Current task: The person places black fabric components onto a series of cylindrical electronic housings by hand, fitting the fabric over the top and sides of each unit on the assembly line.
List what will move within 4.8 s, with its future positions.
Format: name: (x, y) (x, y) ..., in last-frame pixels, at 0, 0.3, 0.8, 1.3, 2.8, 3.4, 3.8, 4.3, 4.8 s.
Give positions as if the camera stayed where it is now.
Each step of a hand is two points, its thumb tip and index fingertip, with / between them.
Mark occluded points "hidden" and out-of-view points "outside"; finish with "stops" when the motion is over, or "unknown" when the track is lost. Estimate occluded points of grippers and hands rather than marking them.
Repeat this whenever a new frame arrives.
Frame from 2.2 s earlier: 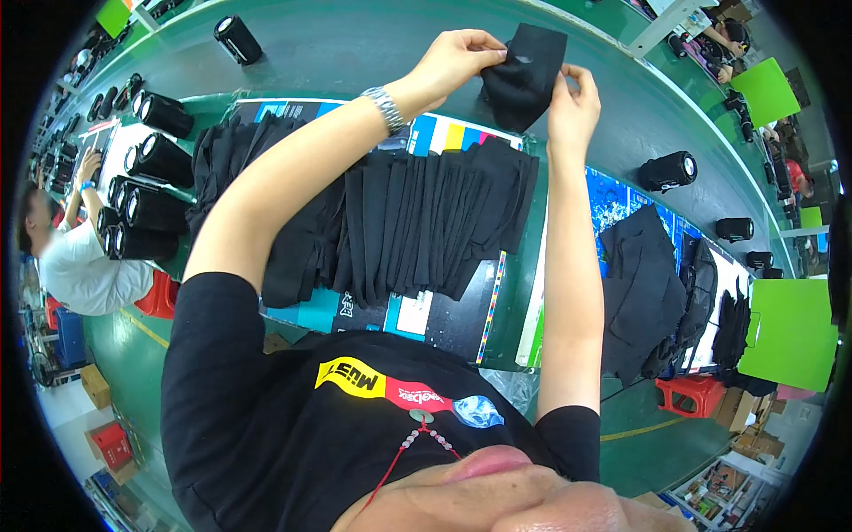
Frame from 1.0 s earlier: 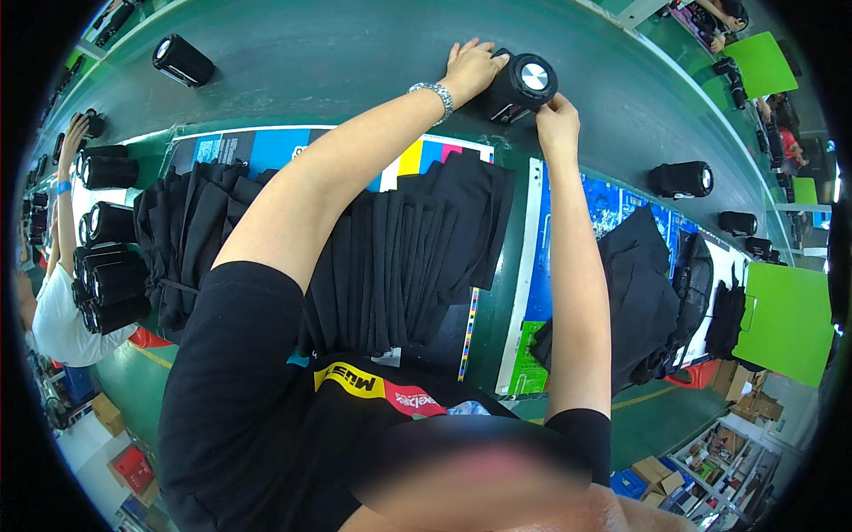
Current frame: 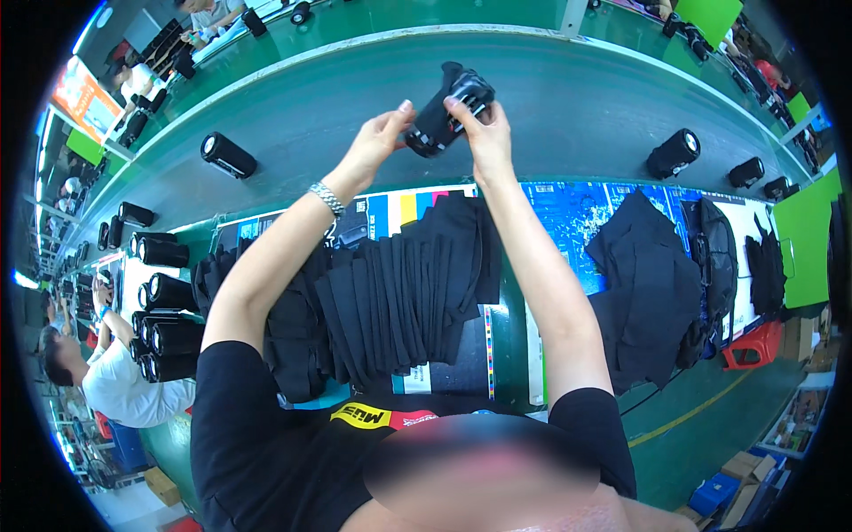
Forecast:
black cylindrical speaker housing: (449, 114) (442, 127) (473, 125) (576, 134) stops
black fabric sleeve: (441, 106) (445, 102) (471, 122) (634, 146) stops
black fabric sleeve: hidden hidden hidden hidden (479, 233) (432, 202) (384, 184) (410, 237) (359, 243)
black fabric sleeve: hidden hidden hidden hidden hidden hidden (474, 235) (464, 234) (430, 271)
left hand: (400, 98)/(410, 107) (428, 83)/(429, 78) (476, 90)/(470, 89) (443, 59)/(465, 71) (404, 194)/(424, 191) (426, 219)/(422, 183) (375, 179)/(384, 165) (395, 212)/(416, 191) (324, 209)/(347, 210)
right hand: (448, 107)/(464, 94) (439, 147)/(472, 104) (447, 122)/(483, 108) (550, 79)/(512, 91) (499, 241)/(507, 232) (447, 189)/(470, 165) (438, 191)/(445, 189) (416, 237)/(424, 220) (378, 223)/(387, 220)

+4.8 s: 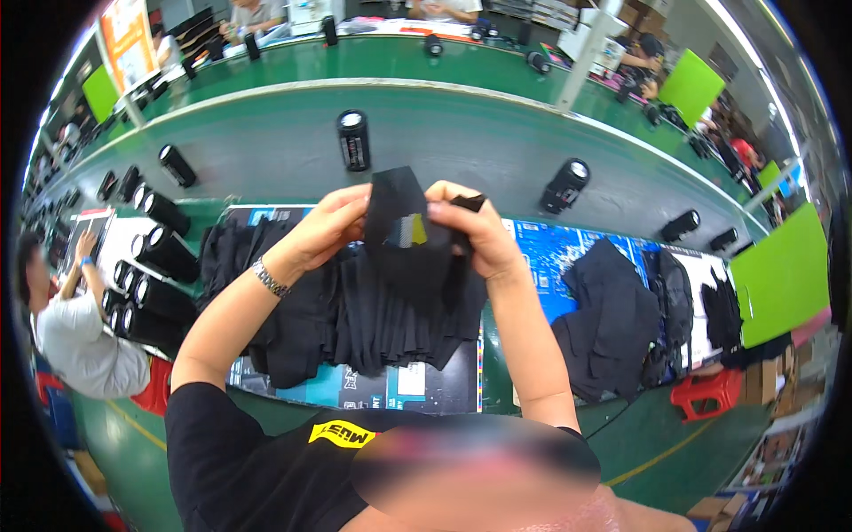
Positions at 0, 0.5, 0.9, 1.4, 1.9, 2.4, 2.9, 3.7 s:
black cylindrical speaker housing: (353, 140) (353, 140) (353, 140) (353, 140) (388, 138) (407, 125) (451, 118) (481, 146)
black fabric sleeve: (403, 226) (364, 152) (384, 129) (402, 136) (407, 158) (414, 155) (447, 128) (473, 144)
black fabric sleeve: (461, 253) (413, 181) (414, 167) (442, 173) (433, 160) (475, 194) (460, 196) (482, 202)
left hand: (378, 194)/(393, 202) (343, 142)/(348, 139) (362, 118)/(365, 119) (391, 112)/(398, 120) (395, 146)/(397, 142) (421, 116)/(406, 111) (414, 128)/(413, 125) (482, 129)/(473, 124)
right hand: (429, 208)/(434, 209) (385, 140)/(387, 137) (399, 114)/(401, 113) (416, 134)/(417, 140) (426, 158)/(434, 158) (430, 156)/(441, 158) (437, 147)/(462, 131) (461, 154)/(486, 147)

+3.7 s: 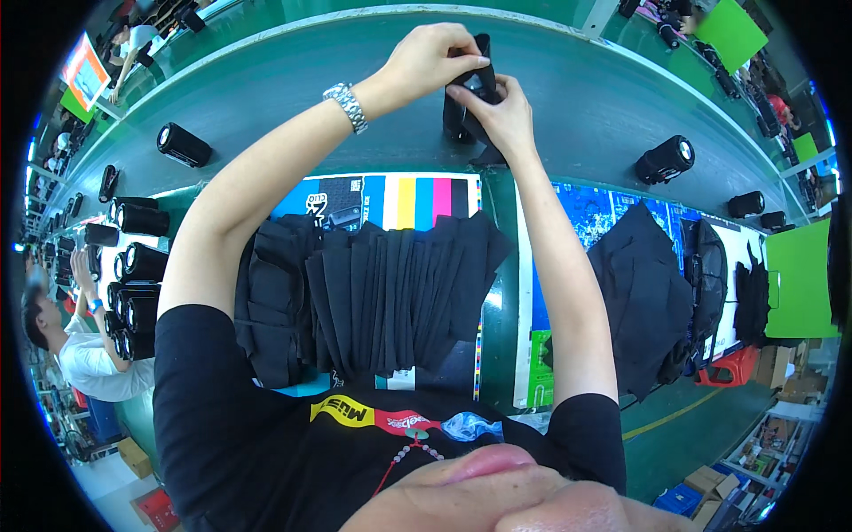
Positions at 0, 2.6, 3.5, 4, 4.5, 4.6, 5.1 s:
black cylindrical speaker housing: (467, 106) (610, 149) stops
black fabric sleeve: (475, 80) (606, 152) stops
black fabric sleeve: (490, 154) (548, 262) (554, 246) (546, 259) (536, 192) (474, 179) (392, 155)
right hand: (459, 94)/(496, 82) (573, 229)/(563, 235) (578, 221)/(564, 231) (575, 224)/(561, 234) (598, 161)/(572, 128) (542, 134)/(495, 98) (430, 149)/(440, 136)

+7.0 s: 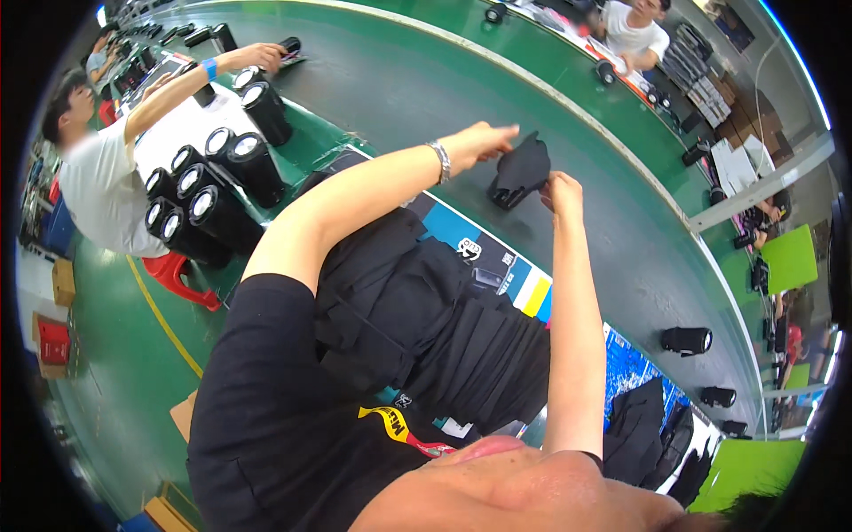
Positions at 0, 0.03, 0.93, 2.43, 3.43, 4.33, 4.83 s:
black cylindrical speaker housing: (509, 189) (509, 189) (550, 194) (647, 256) (630, 275) (620, 265) (615, 271)
black fabric sleeve: (523, 166) (522, 166) (533, 193) (607, 217) (627, 255) (619, 251) (608, 273)
left hand: (521, 140)/(517, 155) (527, 133)/(522, 152) (545, 177)/(541, 184) (578, 196)/(576, 187) (633, 236)/(623, 225) (621, 204)/(626, 232) (611, 219)/(611, 243)
right hand: (549, 175)/(541, 173) (548, 174)/(540, 173) (556, 204)/(555, 207) (605, 211)/(592, 201) (587, 223)/(608, 225) (648, 231)/(624, 222) (632, 249)/(621, 246)

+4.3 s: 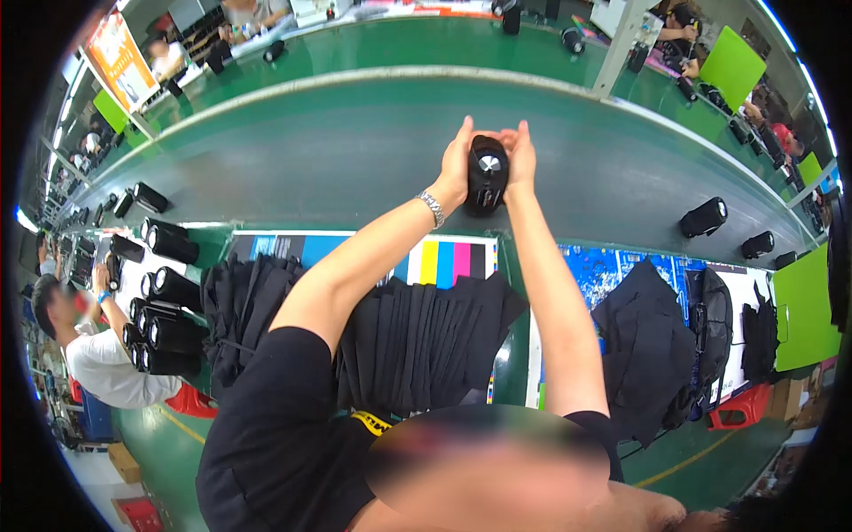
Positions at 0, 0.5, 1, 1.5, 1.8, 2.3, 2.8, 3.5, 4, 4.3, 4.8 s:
black cylindrical speaker housing: (485, 176) (500, 183) (621, 200) stops
black cylindrical speaker housing: (177, 287) (177, 287) (177, 287) (177, 287) (177, 287) (179, 291) (240, 184) (338, 167) (296, 205) stops
black fabric sleeve: (485, 162) (497, 189) (618, 202) stops
black fabric sleeve: hidden hidden (506, 299) (539, 307) (534, 326) (526, 327) (522, 332) (543, 323) (537, 266) (423, 264) (384, 242)
left hand: (462, 118)/(492, 139) (472, 138)/(491, 158) (438, 235)/(445, 216) (449, 302)/(451, 275) (397, 291)/(392, 249) (188, 290)/(165, 261) (233, 185)/(248, 157) (322, 157)/(361, 142) (412, 210)/(432, 180) (436, 236)/(442, 231) (374, 221)/(374, 220)
right hand: (518, 120)/(494, 130) (522, 149)/(511, 154) (501, 281)/(527, 273) (569, 275)/(555, 266) (580, 271)/(566, 304) (576, 268)/(561, 300) (574, 273)/(559, 299) (582, 276)/(561, 279) (584, 238)/(565, 215) (475, 218)/(447, 194) (407, 232)/(394, 236)

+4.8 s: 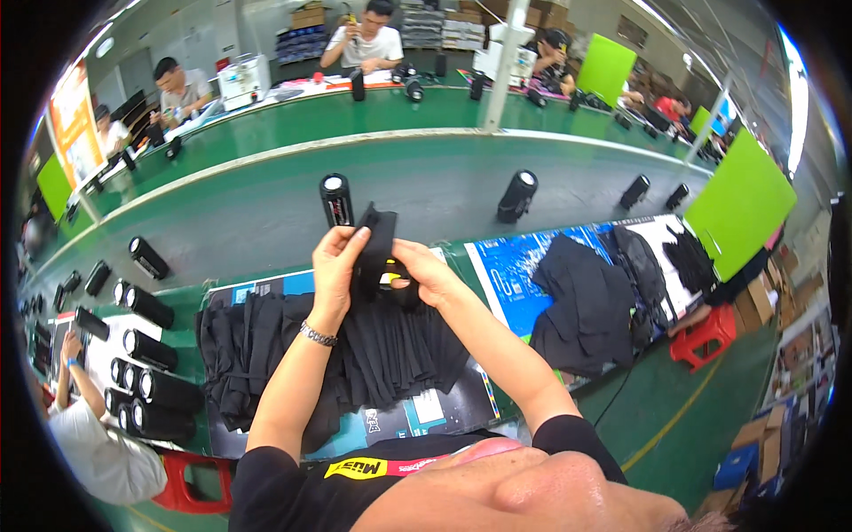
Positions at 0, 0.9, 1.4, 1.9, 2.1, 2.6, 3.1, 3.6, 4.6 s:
black cylindrical speaker housing: (337, 201) (337, 201) (337, 201) (337, 201) (337, 201) (393, 177) (396, 177) (440, 168) (449, 159)
black fabric sleeve: (374, 250) (367, 214) (380, 189) (389, 189) (390, 190) (395, 206) (394, 205) (413, 193) (410, 192)
black fabric sleeve: (403, 291) (395, 251) (402, 223) (423, 227) (431, 229) (449, 238) (448, 244) (451, 243) (459, 241)
left hand: (367, 231)/(366, 233) (346, 202)/(351, 198) (355, 178)/(357, 181) (372, 186)/(376, 190) (378, 174)/(381, 183) (390, 195)/(393, 191) (391, 191)/(392, 188) (423, 192)/(410, 174) (412, 179)/(407, 182)
right hand: (389, 241)/(379, 246) (383, 192)/(382, 187) (390, 167)/(390, 168) (408, 185)/(402, 189) (410, 188)/(407, 195) (423, 199)/(421, 202) (426, 210)/(424, 213) (431, 200)/(434, 216) (414, 198)/(433, 182)

